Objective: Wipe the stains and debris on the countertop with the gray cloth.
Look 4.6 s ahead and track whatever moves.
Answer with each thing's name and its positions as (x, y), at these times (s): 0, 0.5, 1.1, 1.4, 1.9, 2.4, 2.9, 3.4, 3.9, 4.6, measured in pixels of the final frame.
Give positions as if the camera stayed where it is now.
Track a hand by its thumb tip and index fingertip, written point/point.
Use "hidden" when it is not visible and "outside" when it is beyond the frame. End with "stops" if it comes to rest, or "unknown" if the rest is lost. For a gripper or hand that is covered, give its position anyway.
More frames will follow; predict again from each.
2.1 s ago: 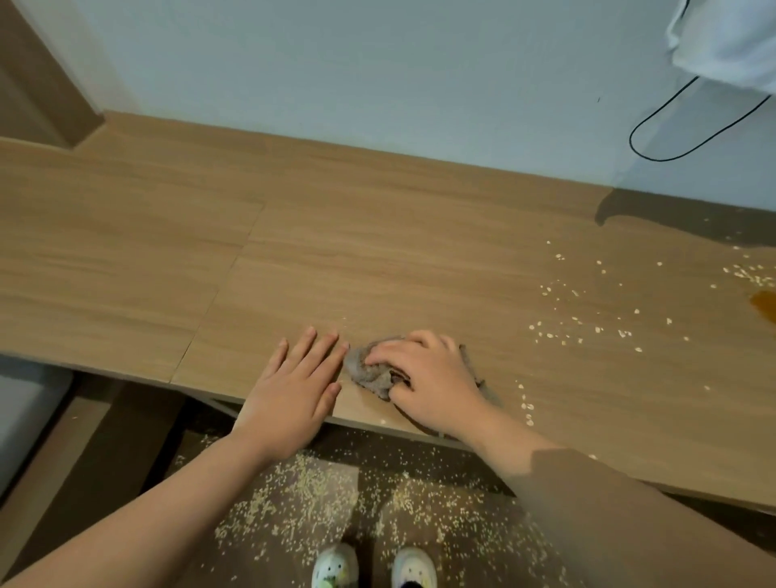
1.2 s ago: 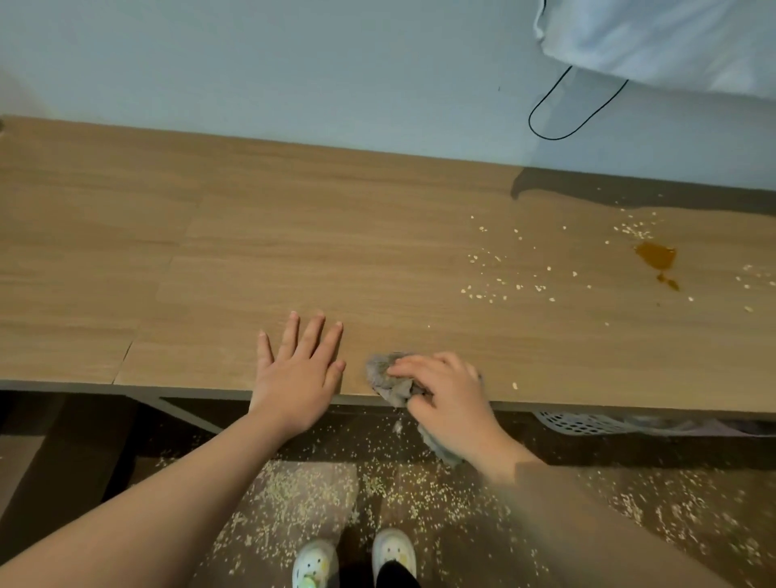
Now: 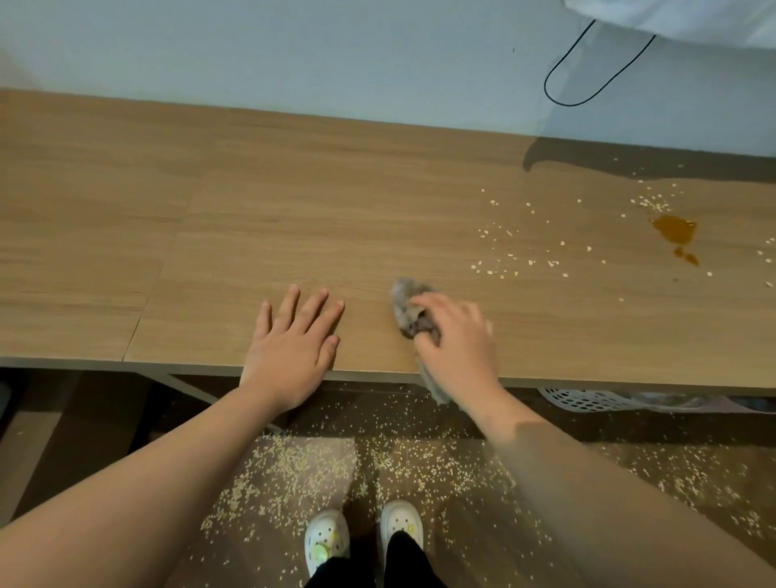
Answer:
gray cloth: (417, 315) (475, 337) (556, 271) (517, 255) (518, 219) (492, 242) (485, 185) (494, 156) (436, 161) (454, 302)
left hand: (337, 333)/(341, 290) (414, 281)/(404, 246) (427, 262)/(402, 232) (426, 262)/(402, 230) (427, 261)/(403, 229) (413, 257)/(402, 230) (382, 226)/(369, 200) (388, 223)/(370, 198) (387, 223)/(370, 198) (394, 261)/(388, 228)
right hand: (418, 328)/(409, 297) (473, 355)/(470, 315) (560, 280)/(555, 250) (521, 261)/(513, 241) (520, 223)/(513, 201) (500, 246)/(486, 222) (473, 182)/(473, 173) (482, 144)/(487, 137) (434, 162)/(425, 149) (457, 306)/(429, 292)

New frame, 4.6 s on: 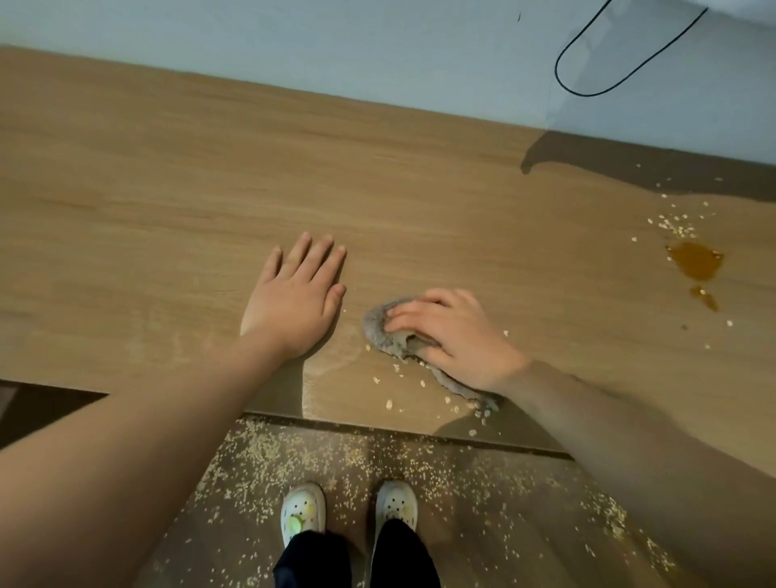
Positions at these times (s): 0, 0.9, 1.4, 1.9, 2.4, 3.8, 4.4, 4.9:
gray cloth: (403, 336) (401, 372) (359, 378) (345, 316) (277, 364) (138, 369) (331, 361) (518, 376)
left hand: (340, 278)/(340, 236) (335, 327)/(341, 283) (285, 332)/(286, 281) (246, 322)/(263, 283) (238, 323)/(263, 277) (113, 349)/(115, 296) (171, 415)/(157, 333) (343, 374)/(343, 315)
right hand: (405, 341)/(374, 321) (397, 397)/(387, 353) (351, 405)/(340, 363) (338, 323)/(326, 286) (276, 390)/(251, 361) (142, 386)/(113, 347) (326, 364)/(319, 328) (499, 385)/(531, 359)

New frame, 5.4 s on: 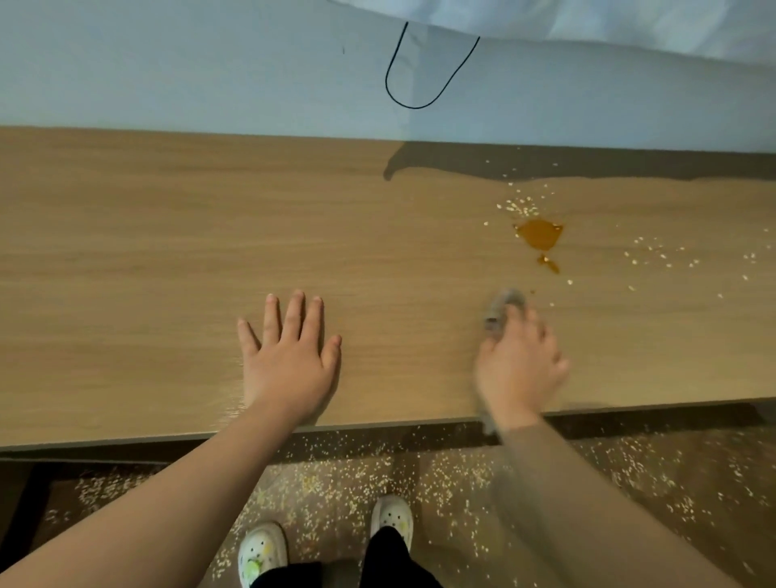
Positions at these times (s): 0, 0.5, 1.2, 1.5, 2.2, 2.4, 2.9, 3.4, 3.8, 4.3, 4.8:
gray cloth: (502, 321) (468, 298) (342, 297) (338, 268) (379, 211) (306, 253) (321, 218) (287, 171) (399, 165) (395, 221) (429, 284)
left hand: (335, 330)/(316, 289) (339, 331)/(316, 302) (287, 278)/(291, 257) (286, 282)/(288, 260) (290, 248)/(283, 231) (281, 250)/(277, 233) (278, 253)/(275, 241) (279, 253)/(275, 237) (281, 251)/(274, 237) (328, 239)/(314, 229) (394, 247)/(377, 235)
right hand: (489, 333)/(504, 302) (456, 314)/(465, 292) (360, 320)/(339, 305) (318, 281)/(326, 275) (379, 215)/(373, 201) (310, 264)/(302, 256) (328, 227)/(319, 216) (288, 181)/(280, 163) (401, 172)/(397, 169) (400, 235)/(386, 224) (442, 306)/(422, 291)

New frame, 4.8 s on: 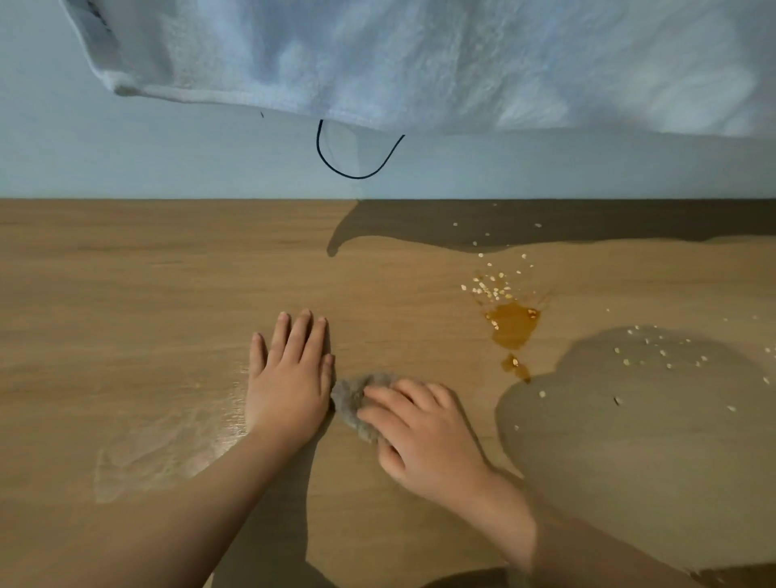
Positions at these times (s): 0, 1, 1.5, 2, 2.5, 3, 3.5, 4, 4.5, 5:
gray cloth: (366, 404) (528, 404) (708, 381) (637, 360) (595, 347) (550, 238) (520, 236) (496, 270) (493, 309) (497, 355)
left hand: (327, 353)/(317, 324) (366, 406)/(359, 353) (462, 364)/(441, 322) (458, 359)/(437, 327) (448, 331)/(417, 301) (443, 319)/(416, 281) (442, 317)/(415, 282) (442, 316)/(417, 280) (425, 317)/(402, 284) (426, 312)/(398, 275)
right hand: (379, 436)/(358, 412) (526, 431)/(524, 397) (689, 406)/(717, 376) (639, 356)/(636, 325) (597, 351)/(585, 319) (545, 246)/(537, 219) (515, 244)/(504, 227) (504, 268)/(481, 261) (504, 301)/(472, 305) (514, 347)/(475, 356)

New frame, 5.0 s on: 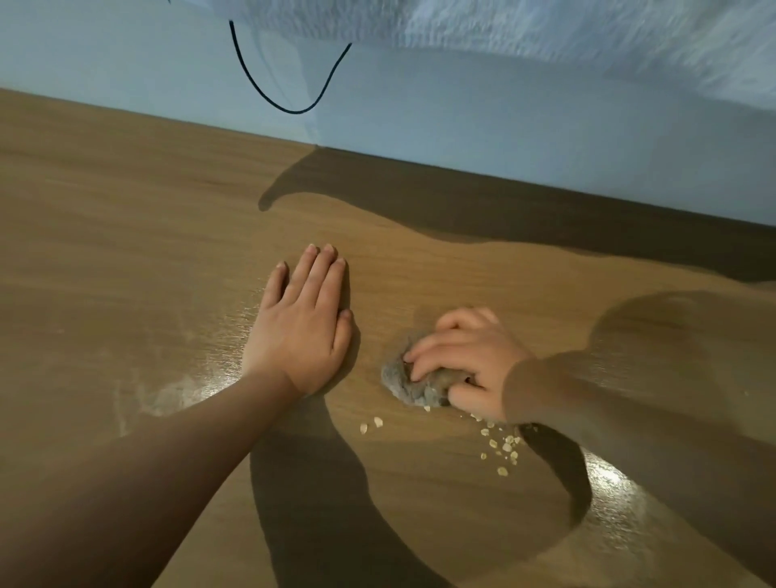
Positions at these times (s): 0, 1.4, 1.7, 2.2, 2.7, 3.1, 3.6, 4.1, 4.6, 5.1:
gray cloth: (422, 376) (521, 402) (615, 412) (558, 397) (494, 355) (373, 428) outside outside outside outside
left hand: (348, 303)/(336, 249) (359, 322)/(358, 275) (341, 385)/(343, 333) (323, 416)/(325, 364) (300, 447)/(288, 372) (286, 464)/(293, 373) outside/(288, 476) (293, 564)/(288, 481) outside/(293, 505) outside/(296, 499)
right hand: (443, 371)/(397, 370) (528, 418)/(510, 378) (620, 413)/(623, 377) (557, 400)/(574, 352) (495, 354)/(488, 303) (358, 437)/(351, 413) outside/(330, 560) outside outside outside

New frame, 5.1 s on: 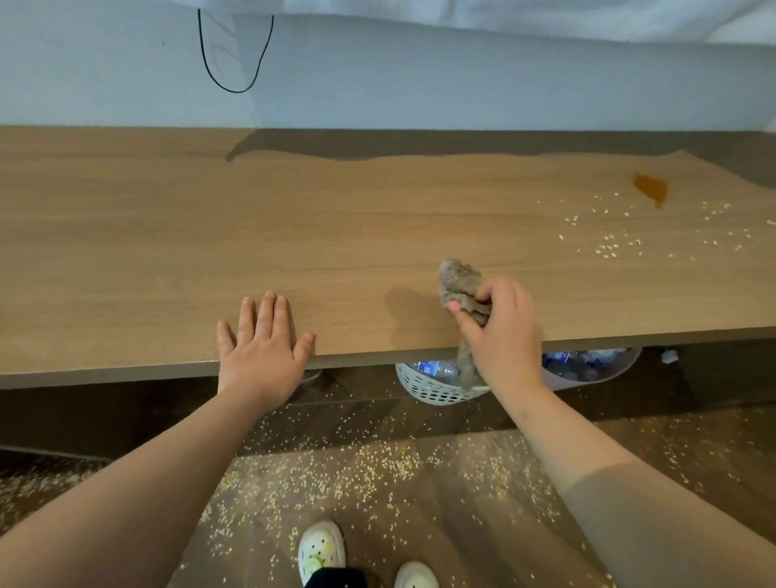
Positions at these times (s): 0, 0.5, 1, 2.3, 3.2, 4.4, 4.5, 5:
gray cloth: (464, 303) (456, 331) (483, 352) (459, 334) (435, 294) (530, 281) (561, 262) (577, 219)
left hand: (308, 325)/(280, 289) (308, 326)/(280, 288) (308, 329)/(279, 290) (325, 332)/(311, 286) (322, 302)/(328, 274) (447, 243)/(437, 217) stops
right hand: (448, 299)/(469, 293) (453, 342)/(440, 302) (483, 380)/(471, 329) (394, 339)/(415, 287) (376, 284)/(402, 249) (503, 286)/(489, 258) (539, 251)/(530, 230) (555, 205)/(558, 188)

